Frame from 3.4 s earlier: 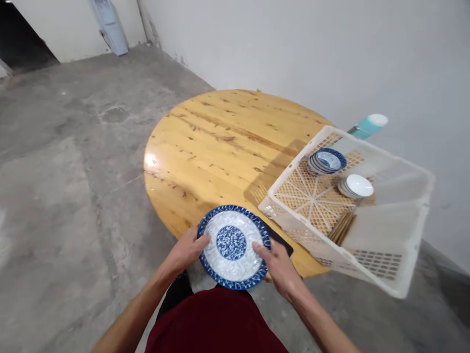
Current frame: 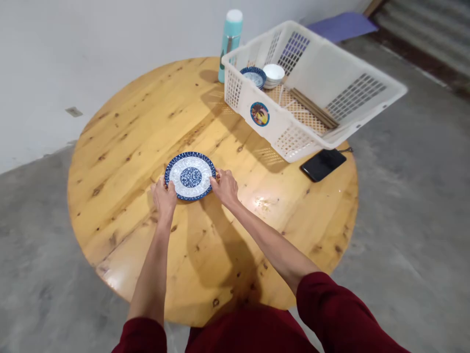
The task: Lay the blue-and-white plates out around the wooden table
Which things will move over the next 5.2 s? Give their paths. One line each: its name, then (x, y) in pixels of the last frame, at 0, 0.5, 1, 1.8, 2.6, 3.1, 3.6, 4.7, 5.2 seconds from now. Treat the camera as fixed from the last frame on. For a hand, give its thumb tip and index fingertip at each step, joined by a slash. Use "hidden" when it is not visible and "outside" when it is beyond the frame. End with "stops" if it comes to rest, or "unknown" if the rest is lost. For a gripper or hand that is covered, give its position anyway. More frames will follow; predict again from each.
blue-and-white plate: (191, 176) (188, 170) (254, 187) (268, 221) (273, 221) (269, 220) (267, 222) (266, 228) (267, 229)
right hand: (211, 178)/(214, 171) (212, 175)/(210, 167) (279, 204)/(279, 197) (293, 239)/(292, 233) (334, 254)/(329, 252) (292, 237)/(289, 237) (292, 241)/(287, 239) (289, 246)/(291, 248) (340, 334)/(331, 327)

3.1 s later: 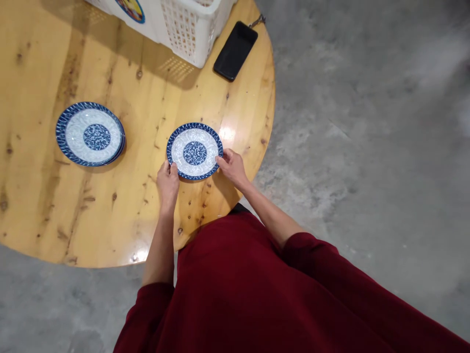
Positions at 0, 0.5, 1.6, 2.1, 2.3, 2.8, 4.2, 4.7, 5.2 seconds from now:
blue-and-white plate: (195, 151) (193, 154) (193, 161) stops
blue-and-white plate: (90, 133) (90, 133) (90, 133) (90, 133) (90, 133) (90, 133) (90, 133) (102, 142) (91, 136)
right hand: (216, 157)/(216, 158) (216, 160)/(215, 160) (216, 166)/(220, 166) (268, 206)/(265, 205) (271, 227)/(269, 224) (248, 227)/(247, 227) (148, 216)/(151, 207) (125, 150)/(124, 152) (117, 143)/(119, 140)

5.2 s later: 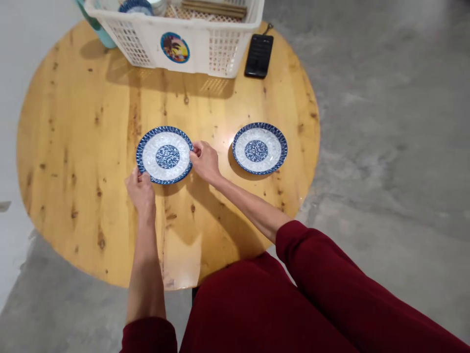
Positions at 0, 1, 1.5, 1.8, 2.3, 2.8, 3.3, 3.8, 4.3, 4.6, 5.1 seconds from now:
blue-and-white plate: (165, 155) (193, 226) (192, 225) (190, 223) (192, 224) (191, 219) stops
left hand: (146, 171)/(146, 168) (170, 229)/(171, 214) (168, 228)/(171, 212) (167, 226)/(170, 212) (168, 229)/(174, 221) (165, 224)/(169, 214) (143, 237)/(147, 229) (124, 253)/(130, 242) (128, 285)/(132, 273) (143, 305)/(147, 286) (142, 341)/(144, 321)
right hand: (190, 152)/(188, 151) (213, 243)/(217, 238) (210, 243)/(214, 239) (208, 243)/(212, 239) (207, 244)/(210, 236) (225, 242)/(227, 236) (261, 283)/(263, 277) (238, 287)/(241, 280) (235, 299)/(236, 289) (247, 315)/(246, 302) (239, 314)/(238, 301)

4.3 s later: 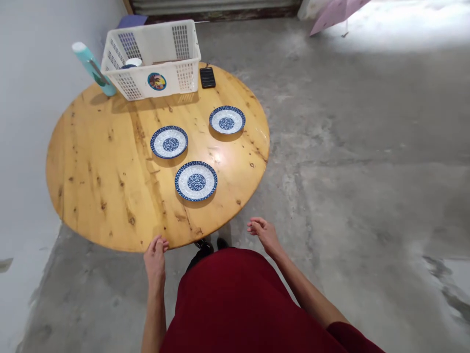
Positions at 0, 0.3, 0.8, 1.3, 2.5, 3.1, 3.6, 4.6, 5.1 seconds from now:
blue-and-white plate: (196, 181) (196, 181) (196, 181) (196, 181) (196, 182) (198, 181) (198, 181) (186, 181) (186, 181)
left hand: (162, 239)/(162, 236) (178, 247)/(177, 243) (186, 286)/(182, 281) (162, 283)/(163, 276) (88, 235)/(96, 230) (100, 202)/(107, 202) (103, 196)/(111, 196) (148, 147)/(153, 146) unknown
right hand: (251, 221)/(251, 220) (266, 233)/(264, 231) (258, 232)/(256, 230) (240, 242)/(239, 238) (194, 195)/(193, 201) (195, 198)/(195, 198) (194, 198)/(195, 196) (193, 160)/(195, 160) (187, 149)/(188, 152)

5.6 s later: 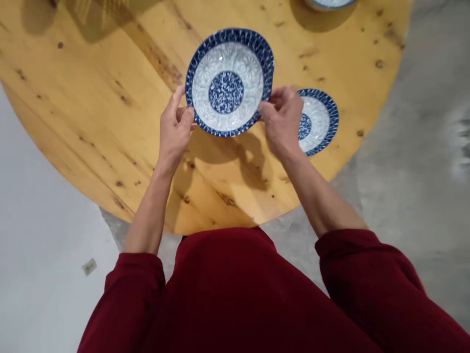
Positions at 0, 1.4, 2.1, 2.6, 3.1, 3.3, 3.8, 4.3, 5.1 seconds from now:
blue-and-white plate: (228, 83) (179, 173) (184, 172) (183, 170) (184, 170) (184, 169) (184, 171) (184, 171) (182, 174)
left hand: (196, 105)/(190, 88) (156, 180)/(154, 164) (162, 181)/(160, 167) (162, 184)/(166, 179) (163, 186)/(166, 183) (164, 187)/(166, 185) (152, 185)/(159, 179) (154, 186)/(159, 180) (163, 184)/(164, 187)
right hand: (254, 110)/(253, 108) (204, 186)/(206, 182) (209, 185)/(210, 182) (213, 187)/(213, 188) unknown

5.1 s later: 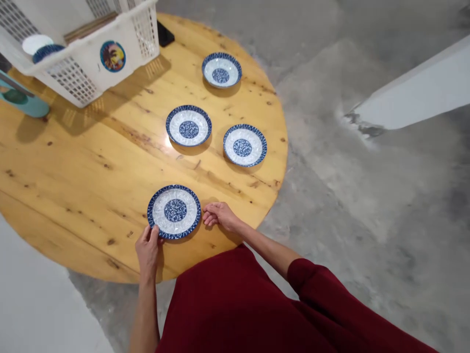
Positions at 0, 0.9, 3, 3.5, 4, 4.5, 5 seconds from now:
blue-and-white plate: (174, 212) (175, 210) (183, 217) stops
blue-and-white plate: (189, 126) (189, 126) (174, 152) (82, 202) (69, 201) (67, 200) (79, 190)
left hand: (159, 225)/(160, 229) (158, 224)/(158, 225) (153, 231)/(161, 232) (82, 210)/(92, 214) (78, 210)/(78, 215) (76, 208)/(76, 214) (72, 202)/(77, 205)
right hand: (204, 206)/(205, 210) (237, 169)/(232, 175) (192, 163)/(191, 160) (120, 199)/(120, 196) (109, 203)/(110, 201) (102, 202)/(110, 205) (110, 233)/(110, 226)

